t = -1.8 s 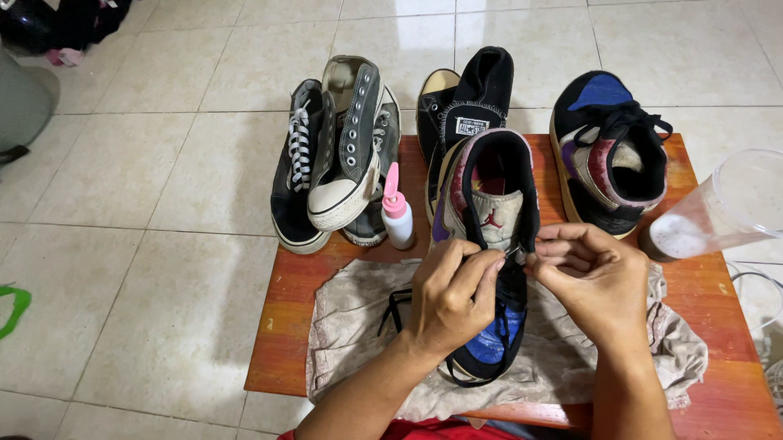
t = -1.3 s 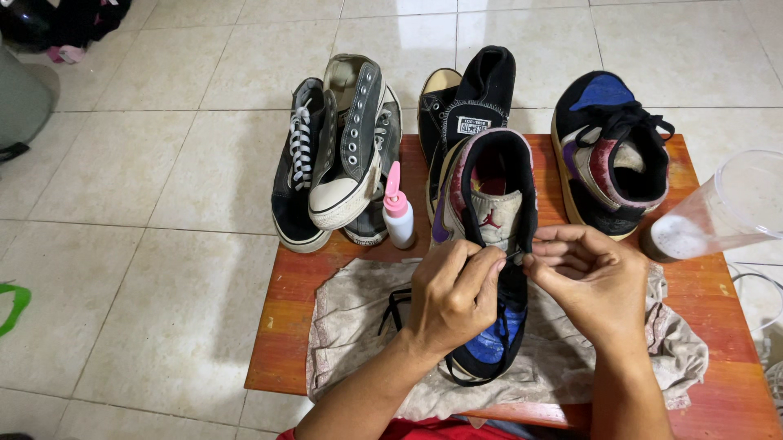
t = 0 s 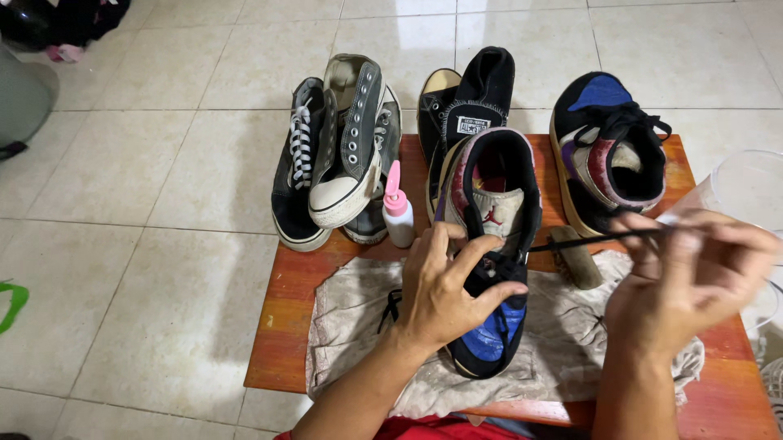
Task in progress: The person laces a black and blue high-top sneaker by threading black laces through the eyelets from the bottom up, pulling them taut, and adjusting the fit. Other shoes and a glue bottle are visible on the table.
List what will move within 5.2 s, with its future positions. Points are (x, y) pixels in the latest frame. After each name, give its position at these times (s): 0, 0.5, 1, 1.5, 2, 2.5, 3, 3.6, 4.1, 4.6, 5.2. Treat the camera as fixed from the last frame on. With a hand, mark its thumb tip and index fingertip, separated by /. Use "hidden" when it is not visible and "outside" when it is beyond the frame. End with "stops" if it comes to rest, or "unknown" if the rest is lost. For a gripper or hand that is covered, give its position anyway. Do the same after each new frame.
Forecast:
black shoelace: (529, 254) (516, 276) (518, 267) (513, 275) (543, 282) (552, 287) (530, 293) (530, 288) (501, 286) (496, 275) (491, 266)
left hand: (526, 287)/(497, 244) (474, 264)/(489, 244) (470, 263)/(490, 244) (469, 263)/(491, 244) (467, 259)/(490, 242) (461, 259)/(483, 236) (515, 298)/(510, 276) (507, 305)/(498, 295) (504, 284)/(485, 273) (490, 273)/(480, 266) (466, 255)/(463, 244)
right hand: (684, 222)/(718, 232) (520, 278)/(543, 298) (616, 247)/(627, 299) (517, 266)/(528, 265) (722, 433)/(703, 425) (760, 400)/(701, 380) (581, 273)/(595, 264) (621, 286)/(660, 281) (496, 305)/(504, 274) (512, 269)/(504, 273) (517, 257)/(518, 255)

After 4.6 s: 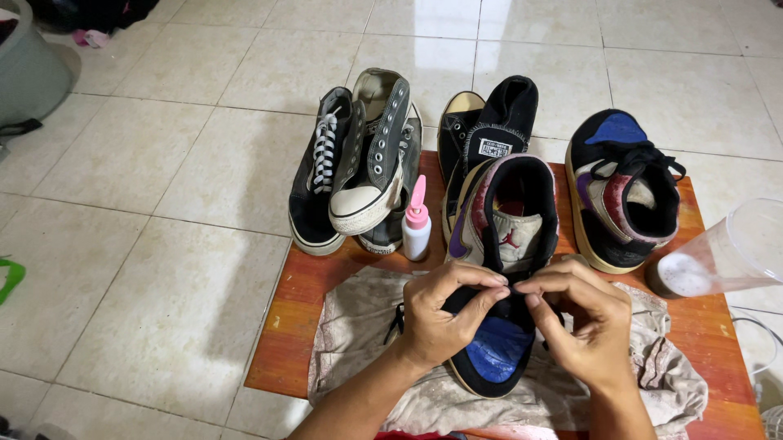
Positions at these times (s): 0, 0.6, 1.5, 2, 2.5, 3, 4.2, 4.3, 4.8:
black shoelace: (511, 293) (506, 284) (492, 281) (492, 284) (489, 283) (488, 282) (481, 280) (481, 280) (490, 282)
left hand: (506, 290)/(497, 283) (484, 271)/(481, 260) (481, 252)/(465, 263) (482, 255)/(470, 264) (487, 257)/(477, 256) (486, 264)/(480, 256) (451, 243)/(455, 243) (460, 241)/(470, 238) (492, 269)/(469, 267)
right hand: (527, 289)/(518, 291) (532, 278)/(533, 275) (522, 254)/(523, 255) (516, 258)/(518, 255) (515, 255)/(516, 246) (512, 254)/(516, 241) (538, 246)/(540, 236) (538, 245)/(535, 235) (544, 239)/(534, 238)

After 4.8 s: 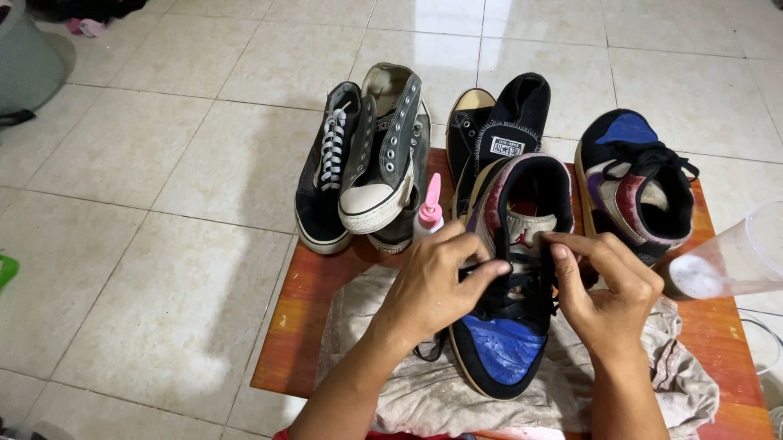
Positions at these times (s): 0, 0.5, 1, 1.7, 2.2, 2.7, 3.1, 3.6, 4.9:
left hand: (507, 268)/(482, 266) (474, 267)/(472, 282) (510, 256)/(474, 244) (461, 258)/(451, 262) (498, 258)/(475, 247) (486, 267)/(476, 270) (501, 258)/(487, 248) (484, 272)/(474, 272) (499, 256)/(493, 250)
right hand: (561, 238)/(549, 237) (569, 236)/(551, 238) (570, 237)/(551, 239) (571, 237)/(553, 240) (570, 237)/(552, 240) (573, 236)/(553, 243) (573, 237)/(555, 243) (574, 236)/(556, 243) (527, 267)/(533, 250)

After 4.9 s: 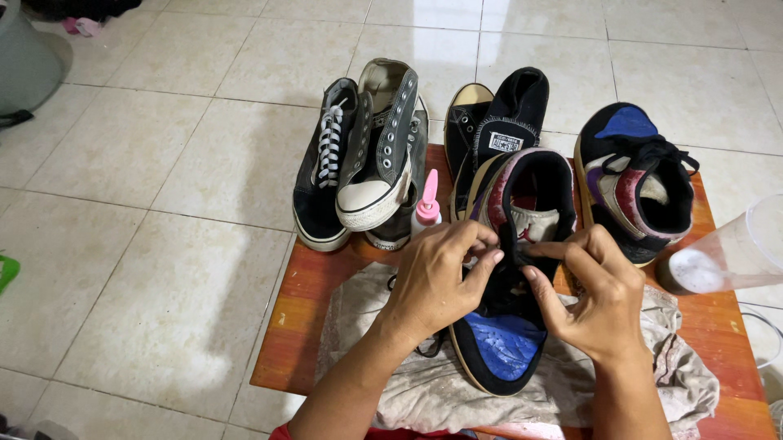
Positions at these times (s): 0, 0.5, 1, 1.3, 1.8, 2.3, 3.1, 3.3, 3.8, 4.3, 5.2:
left hand: (500, 253)/(493, 246) (501, 259)/(491, 251) (501, 257)/(493, 247) (496, 255)/(494, 246) (498, 255)/(492, 243) (504, 262)/(495, 249) (486, 248)/(486, 255) (483, 246)/(482, 261) (500, 253)/(494, 250) (497, 243)/(500, 252) (503, 249)/(497, 236)
right hand: (528, 264)/(533, 246) (540, 254)/(541, 256) (533, 258)/(538, 257) (532, 256)/(537, 253) (544, 270)/(539, 260) (548, 254)/(547, 260) (536, 254)/(536, 245) (541, 260)/(536, 252) (529, 253)/(534, 244) stops

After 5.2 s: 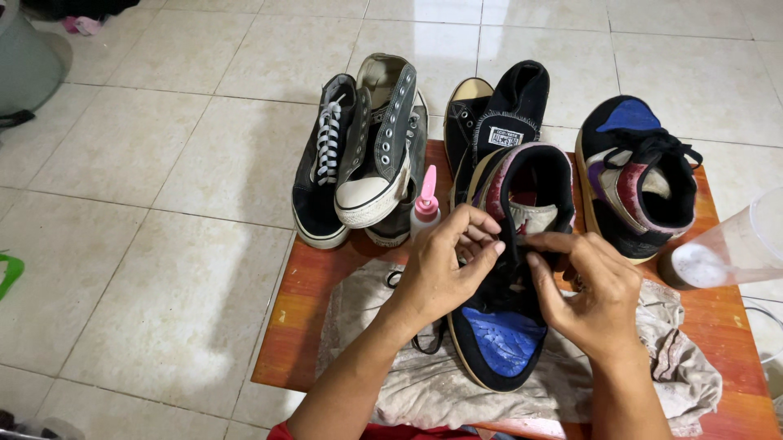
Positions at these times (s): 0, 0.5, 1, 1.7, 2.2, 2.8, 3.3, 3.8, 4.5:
black shoelace: (507, 276) (505, 276) (508, 276) (505, 279) (523, 281) (499, 298) (500, 294) (519, 301) (533, 290)
left hand: (502, 246)/(496, 234) (494, 244)/(495, 232) (502, 246)/(496, 229) (481, 245)/(492, 250) (526, 303)/(517, 278) (498, 255)/(517, 260) (484, 246)/(513, 259) (503, 279)/(532, 264) (527, 283)/(516, 275)
right hand: (532, 250)/(530, 245) (527, 251)/(532, 241) (535, 259)/(543, 239) (536, 251)/(556, 238) (549, 258)/(556, 258) (506, 286)/(504, 286) (510, 294)/(500, 297) (533, 299)/(529, 295) (590, 330)/(587, 316)

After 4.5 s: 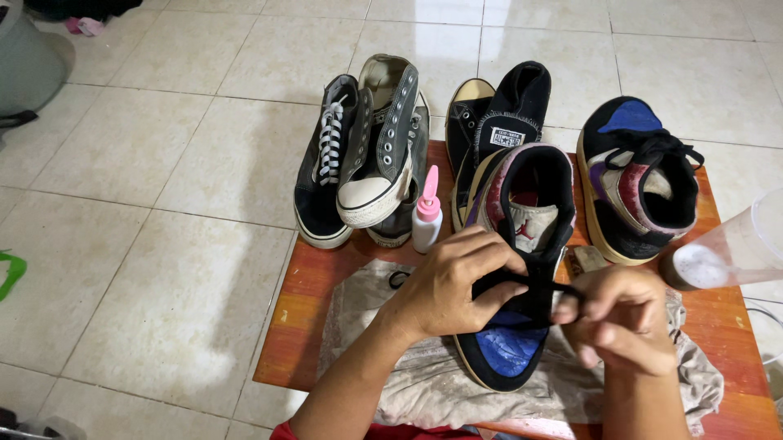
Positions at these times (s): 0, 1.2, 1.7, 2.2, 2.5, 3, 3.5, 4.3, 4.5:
black and blue high-top sneaker: (513, 265) (514, 266) (514, 266) (514, 266) (514, 266) (514, 266) (514, 266) (529, 265) (526, 265)
black shoelace: (535, 291) (543, 277) (529, 287) (544, 264) (546, 276) (545, 276) (536, 280) (539, 284) (543, 285)
left hand: (530, 284)/(518, 276) (501, 296)/(483, 296) (531, 352)/(544, 271) (499, 259)/(517, 253) (535, 283)/(537, 248) (526, 268)/(545, 255) (536, 265)/(528, 260) (536, 250)/(534, 247) (549, 254)/(546, 253)
right hand: (592, 332)/(590, 317) (667, 269)/(665, 256) (547, 292)/(558, 279) (619, 262)/(627, 256) (576, 270)/(585, 260) (571, 264)/(576, 256) (569, 252)/(578, 257) (535, 256)/(576, 252) (549, 251)/(574, 246)

